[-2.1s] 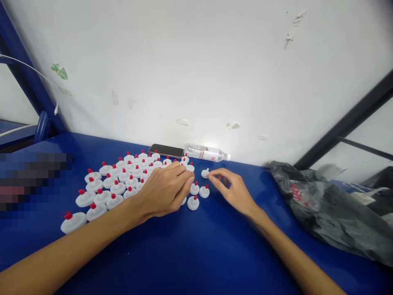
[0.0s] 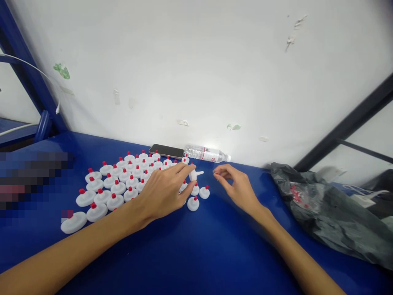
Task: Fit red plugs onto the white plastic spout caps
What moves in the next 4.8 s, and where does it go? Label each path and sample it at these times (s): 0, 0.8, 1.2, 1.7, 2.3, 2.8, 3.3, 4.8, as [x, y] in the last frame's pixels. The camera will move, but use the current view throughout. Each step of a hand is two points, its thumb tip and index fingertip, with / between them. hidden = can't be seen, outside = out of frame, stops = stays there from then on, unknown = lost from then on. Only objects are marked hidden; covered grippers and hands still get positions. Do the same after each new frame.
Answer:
white plastic spout cap: [193, 175] [200, 183] [202, 187] [203, 186] [212, 184] [195, 178] [195, 178] hidden
small red plug: [216, 174] [208, 182] [208, 186] [208, 184] [201, 176] [197, 172] [197, 172] hidden
left hand: [193, 181]/[196, 168] [200, 190]/[205, 175] [192, 189]/[208, 178] [199, 191]/[210, 177] [187, 177]/[195, 171] [110, 116]/[120, 123] [111, 139]/[119, 144] [130, 136]/[142, 140]
right hand: [217, 175]/[213, 173] [209, 181]/[205, 179] [208, 186]/[209, 188] [210, 185]/[209, 187] [213, 175]/[212, 178] [217, 170]/[208, 176] [219, 169]/[209, 176] [206, 191]/[201, 170]

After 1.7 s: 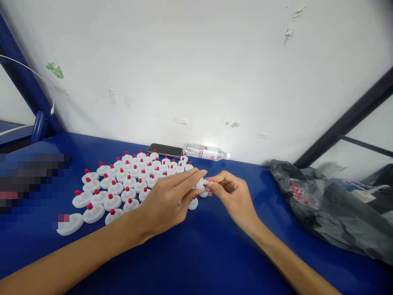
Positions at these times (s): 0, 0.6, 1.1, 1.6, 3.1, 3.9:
white plastic spout cap: [200, 184] [211, 182] [194, 176] [194, 176] hidden hidden
small red plug: [206, 182] [199, 174] [196, 170] [196, 170] hidden hidden
left hand: [197, 189]/[207, 175] [184, 176]/[192, 170] [104, 115]/[115, 121] [107, 138]/[116, 143] [127, 135]/[139, 139] [136, 149]/[126, 142]
right hand: [207, 183]/[207, 185] [212, 173]/[211, 176] [216, 168]/[207, 175] [218, 167]/[207, 174] [204, 189]/[200, 168] [212, 182]/[205, 167]

